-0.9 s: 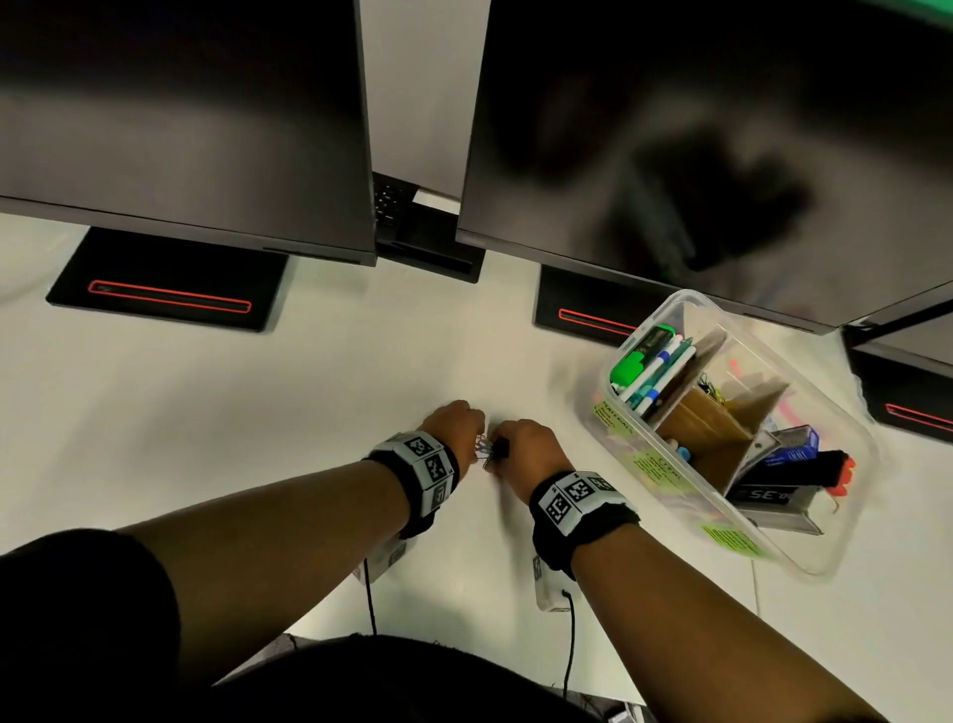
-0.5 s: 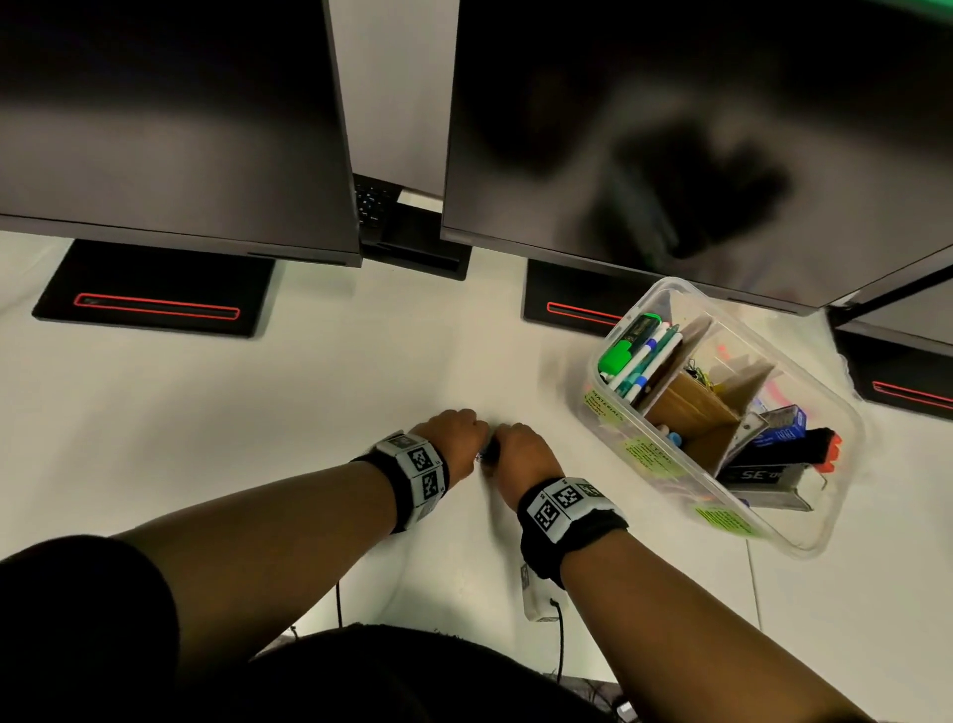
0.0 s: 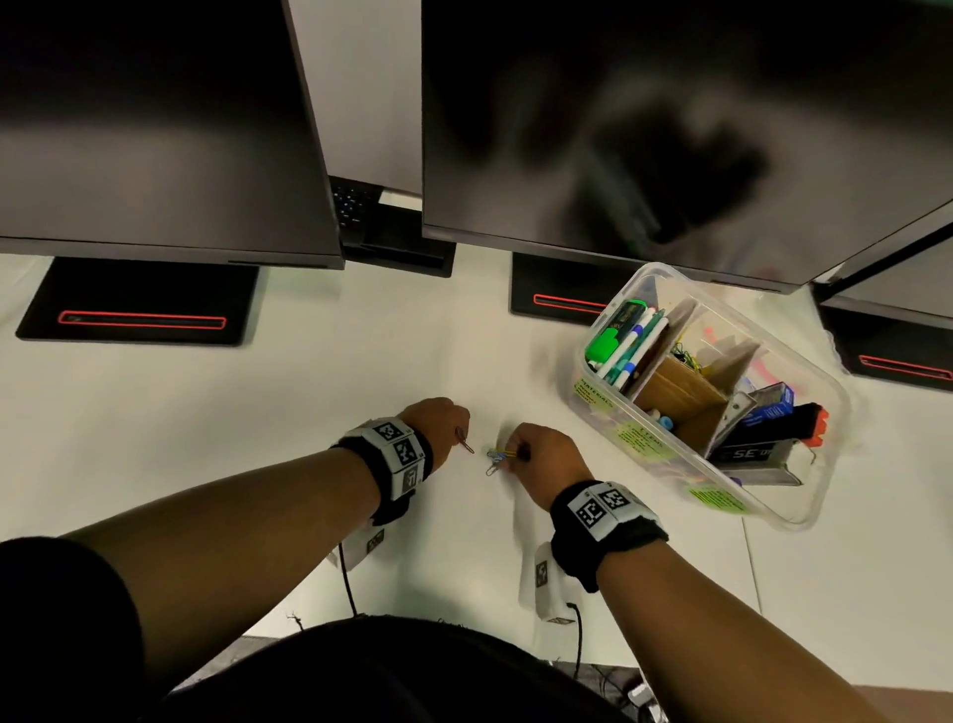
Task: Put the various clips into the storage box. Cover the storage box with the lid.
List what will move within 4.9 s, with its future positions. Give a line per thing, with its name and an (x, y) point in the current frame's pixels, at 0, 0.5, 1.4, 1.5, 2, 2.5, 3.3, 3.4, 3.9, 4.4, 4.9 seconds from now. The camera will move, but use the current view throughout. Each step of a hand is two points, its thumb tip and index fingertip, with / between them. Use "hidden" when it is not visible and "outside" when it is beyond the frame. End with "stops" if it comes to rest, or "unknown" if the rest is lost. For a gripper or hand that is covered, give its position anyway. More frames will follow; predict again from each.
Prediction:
clear plastic storage box: (707, 398) (707, 398) (707, 398) (707, 398) (707, 398) (709, 402) (600, 396) (569, 401) (526, 418) stops
clear lid with pink handle: (755, 355) (755, 355) (755, 355) (755, 355) (755, 355) (755, 355) (814, 379) (781, 354) (614, 256) (534, 368) (532, 378)
small bunch of paper clips: (465, 443) (462, 389) (708, 313) (713, 318) hidden hidden hidden hidden hidden hidden hidden
bunch of black and blue clips: (503, 456) (484, 466) (753, 327) (740, 329) hidden hidden hidden hidden hidden hidden hidden
left hand: (456, 428)/(458, 428) (453, 379)/(457, 380) (698, 316)/(708, 327) (709, 311)/(716, 317) (627, 312)/(629, 278) (588, 340)/(603, 294) (494, 359)/(491, 315) (461, 365)/(456, 326) (454, 312)/(428, 259) (410, 336)/(415, 331) (415, 364)/(392, 346)
right hand: (509, 459)/(510, 460) (499, 462)/(486, 451) (749, 348)/(777, 341) (737, 344)/(760, 339) (845, 383)/(843, 384) (767, 456)/(779, 430) (896, 410)/(873, 393) (915, 394)/(891, 375) (937, 247)/outside (666, 420)/(708, 369) (662, 424)/(687, 397)

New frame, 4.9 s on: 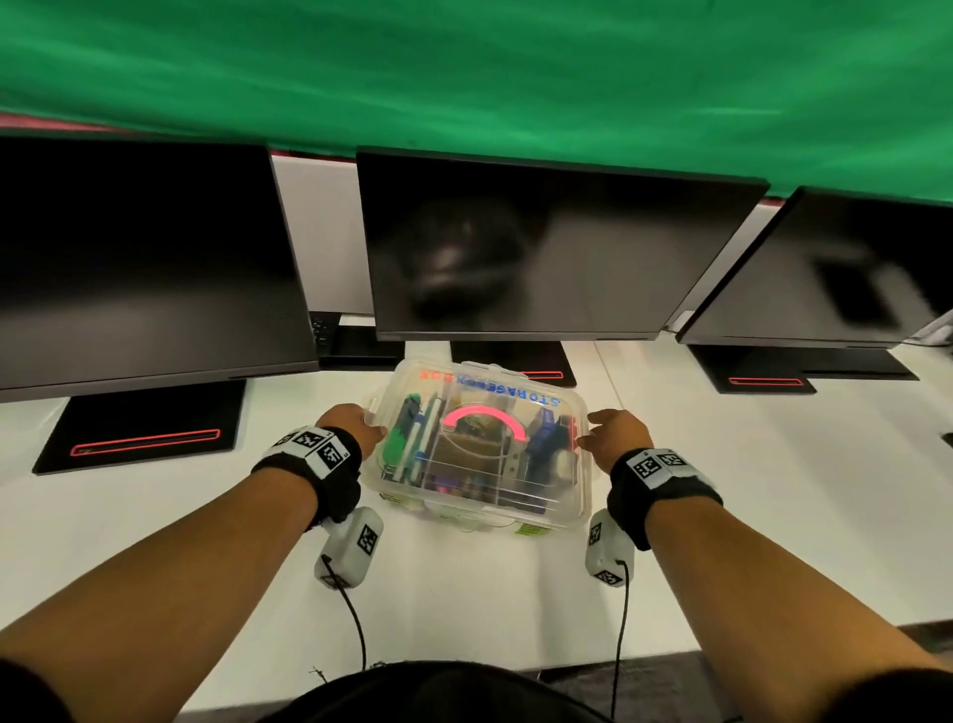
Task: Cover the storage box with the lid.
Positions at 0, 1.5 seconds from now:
left hand: (384, 426)/(364, 420) (478, 516)/(488, 444)
right hand: (576, 440)/(592, 419) (481, 430)/(485, 384)

